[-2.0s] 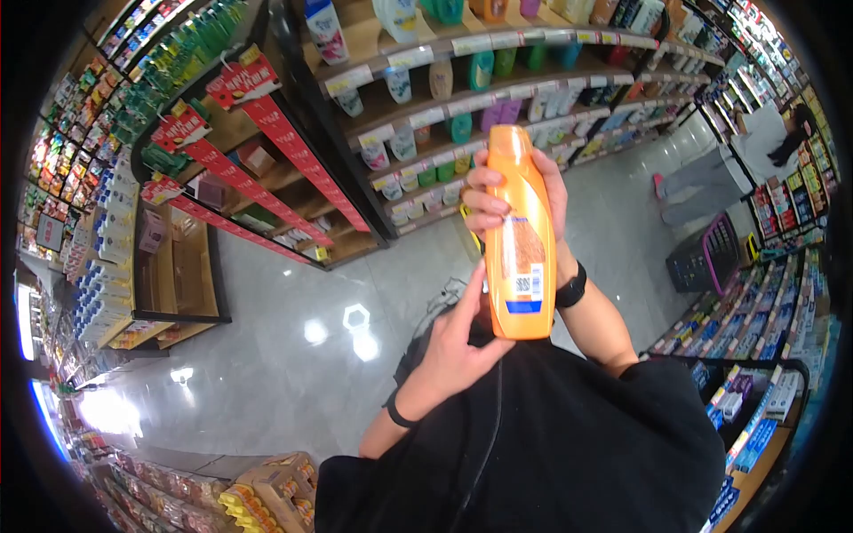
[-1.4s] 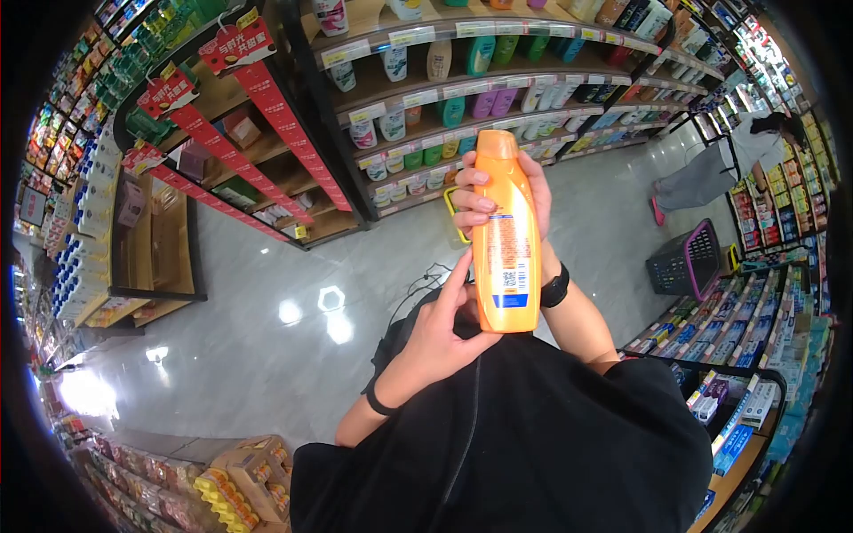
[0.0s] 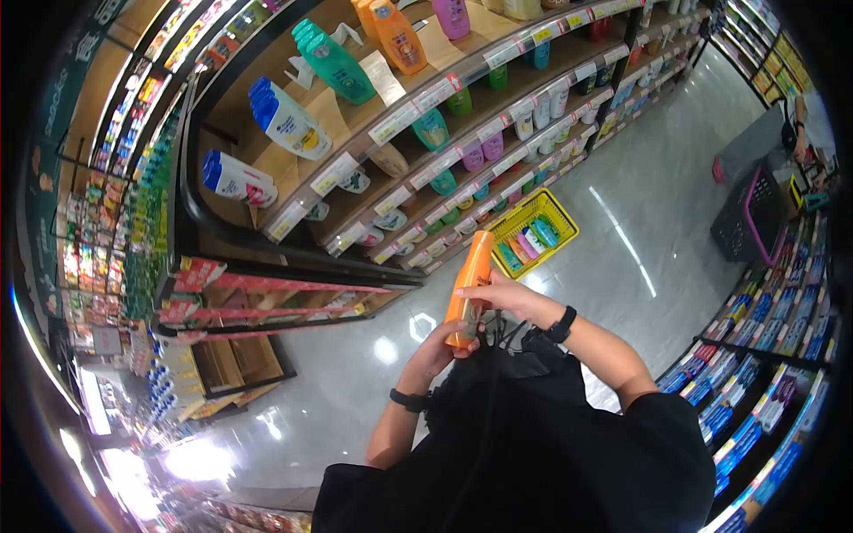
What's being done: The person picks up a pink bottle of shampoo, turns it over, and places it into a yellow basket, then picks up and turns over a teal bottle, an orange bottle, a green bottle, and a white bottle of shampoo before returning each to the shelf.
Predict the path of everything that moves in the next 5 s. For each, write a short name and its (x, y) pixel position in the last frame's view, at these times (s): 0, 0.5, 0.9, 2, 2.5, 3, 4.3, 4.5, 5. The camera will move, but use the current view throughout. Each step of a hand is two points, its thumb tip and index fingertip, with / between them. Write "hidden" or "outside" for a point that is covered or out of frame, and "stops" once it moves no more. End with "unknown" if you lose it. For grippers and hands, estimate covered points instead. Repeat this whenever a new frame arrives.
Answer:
orange shampoo bottle: (468, 289) (432, 239) (421, 223) hidden hidden hidden (409, 198) stops
left hand: (462, 321)/(478, 316) (401, 317)/(410, 318) (387, 370)/(395, 373) (386, 374)/(397, 373) (388, 368)/(398, 369) (392, 362)/(401, 364) (516, 285)/(514, 287) (506, 288)/(503, 289) (520, 283)/(517, 285)
right hand: (461, 291)/(464, 280) (416, 239)/(425, 236) (408, 224)/(424, 201) (404, 206)/(407, 199) (407, 212)/(409, 207) (458, 275)/(467, 262) (527, 328)/(537, 323) (531, 324)/(533, 322) (536, 325)/(536, 325)

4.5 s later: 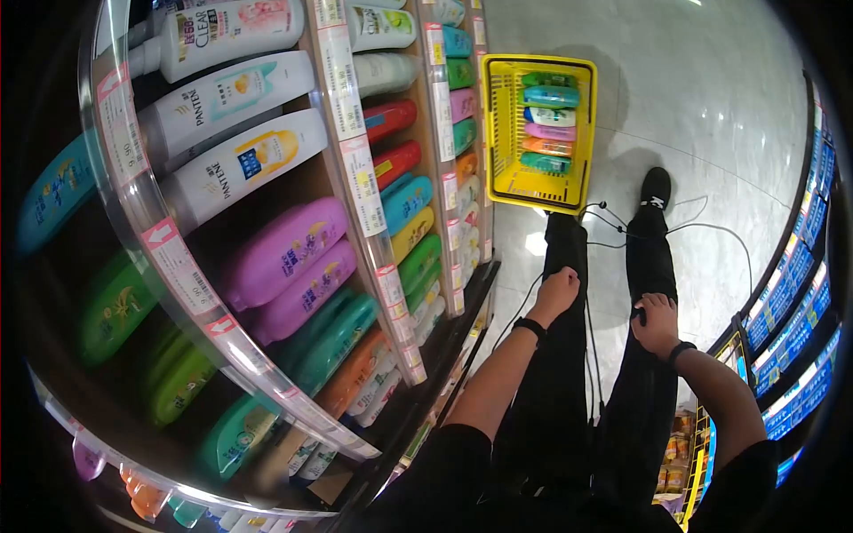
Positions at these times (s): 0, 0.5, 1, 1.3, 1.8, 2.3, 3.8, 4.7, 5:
teal green shampoo bottle: (545, 163) (545, 163) (545, 163) (548, 164) (554, 167) (584, 227) outside hidden hidden
left hand: (576, 277)/(573, 276) (589, 238)/(587, 239) (539, 173)/(535, 159) (535, 175)/(531, 157) (542, 182)/(537, 168) (591, 254)/(572, 239) outside unknown
right hand: (640, 319)/(642, 308) (648, 316)/(649, 312) (660, 310)/(661, 305) (660, 310)/(660, 303) (668, 310)/(665, 305) (679, 307)/(679, 307) unknown

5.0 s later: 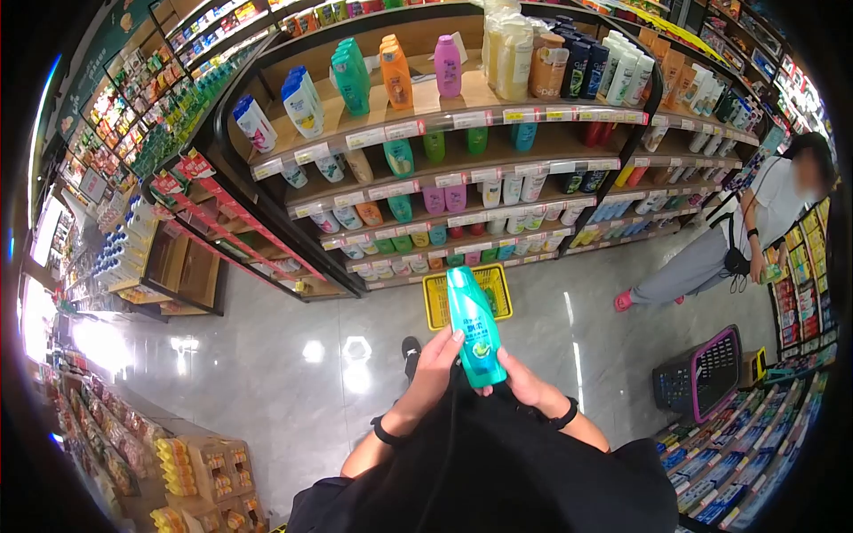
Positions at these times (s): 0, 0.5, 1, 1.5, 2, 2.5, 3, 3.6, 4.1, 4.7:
teal green shampoo bottle: (475, 328) (466, 327) (470, 332) (470, 331) (466, 335) (439, 335) (426, 344) (411, 336) (343, 254) (308, 157)
left hand: (460, 333)/(479, 330) (446, 333)/(463, 324) (451, 337)/(470, 329) (451, 335)/(465, 324) (448, 346)/(461, 328) (428, 318)/(453, 318) (401, 325)/(450, 322) (387, 321)/(441, 310) (319, 243)/(380, 230) (276, 141)/(327, 138)
right hand: (500, 347)/(475, 376) (495, 336)/(472, 373) (500, 342)/(475, 376) (497, 343)/(474, 379) (491, 351)/(471, 382) (460, 395)/(466, 357) (459, 398)/(461, 371) (452, 394)/(453, 365) (407, 333)/(406, 292) (333, 237)/(342, 201)

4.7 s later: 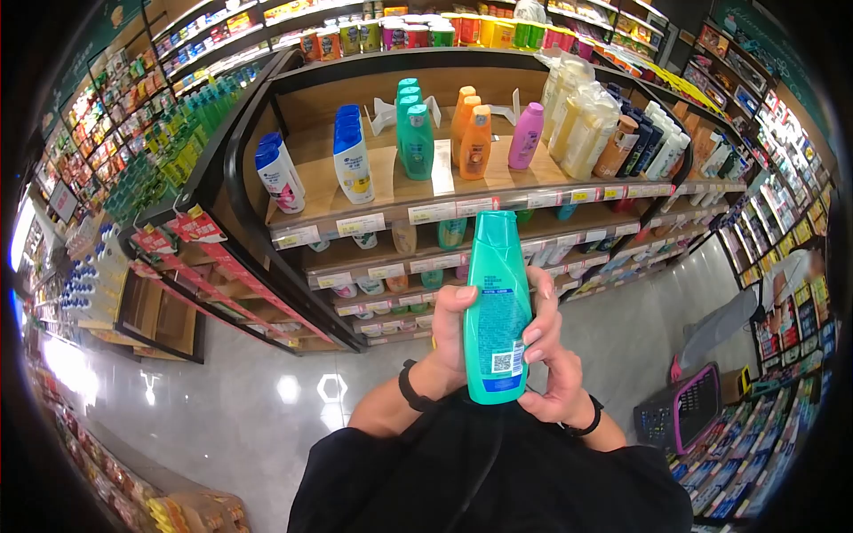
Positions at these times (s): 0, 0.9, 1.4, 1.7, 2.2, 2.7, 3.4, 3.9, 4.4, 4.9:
teal green shampoo bottle: (497, 308) (496, 228) (425, 142) (428, 150) (420, 152) stops
left hand: (463, 287)/(547, 294) (497, 234)/(492, 205) (434, 157)/(411, 131) (433, 162)/(416, 137) (425, 165)/(409, 143) (421, 202)/(403, 175) (421, 179)/(402, 154) (424, 170)/(415, 157) stops
right hand: (510, 395)/(520, 352) (517, 270)/(478, 284) (518, 288)/(488, 297) (525, 295)/(494, 306) (510, 299)/(478, 313) (508, 303)/(481, 316) (500, 309)/(475, 322) (520, 307)/(496, 318) (522, 311)/(497, 323) (519, 314)/(494, 326)

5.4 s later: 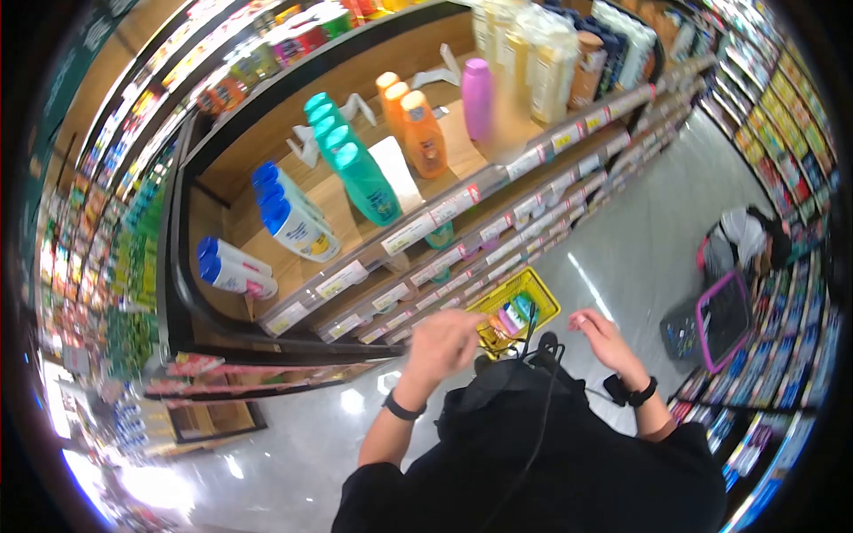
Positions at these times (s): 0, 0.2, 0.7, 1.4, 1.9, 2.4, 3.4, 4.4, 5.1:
turquoise blue shampoo bottle: (520, 309) (520, 309) (520, 309) (520, 309) (520, 309) (520, 310) (510, 373) (560, 324) (611, 306)
left hand: (466, 327)/(475, 313) (482, 370)/(483, 354) (459, 435)/(462, 432) (476, 389)/(478, 385) (477, 357)/(478, 357) (526, 317)/(533, 312) (533, 384)/(549, 371) (544, 386)/(545, 365) (660, 336)/(674, 330)
right hand: (578, 322)/(570, 324) (587, 368)/(594, 363) (566, 447)/(565, 454) (538, 435)/(533, 439) (491, 421)/(520, 423) (532, 418)/(553, 415) (540, 391)/(542, 395) (595, 315)/(578, 323) (673, 289)/(637, 279)

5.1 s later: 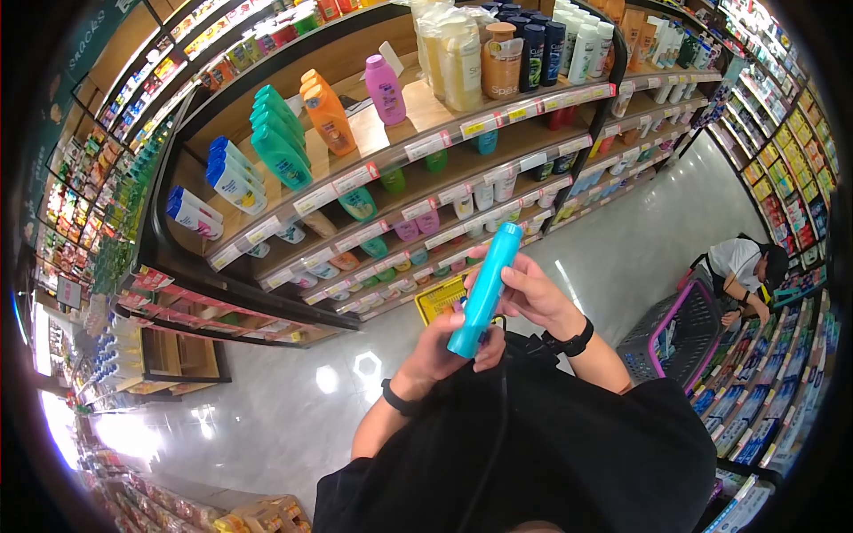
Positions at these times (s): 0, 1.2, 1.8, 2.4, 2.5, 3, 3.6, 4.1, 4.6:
turquoise blue shampoo bottle: (485, 290) (398, 301) (391, 296) (387, 314) (388, 315) (404, 315) (511, 255) (521, 160) (503, 139)
left hand: (464, 312)/(508, 318) (378, 318)/(444, 322) (373, 310)/(437, 322) (368, 310)/(434, 321) (370, 311)/(435, 321) (382, 314)/(441, 312) (516, 275)/(488, 238) (463, 302)/(456, 294) (469, 319)/(463, 312)
right hand: (503, 268)/(472, 253) (416, 279)/(407, 263) (412, 280)/(403, 260) (408, 304)/(397, 277) (408, 307)/(397, 279) (424, 304)/(409, 284) (507, 264)/(499, 256) (519, 162)/(516, 160) (504, 143)/(500, 128)

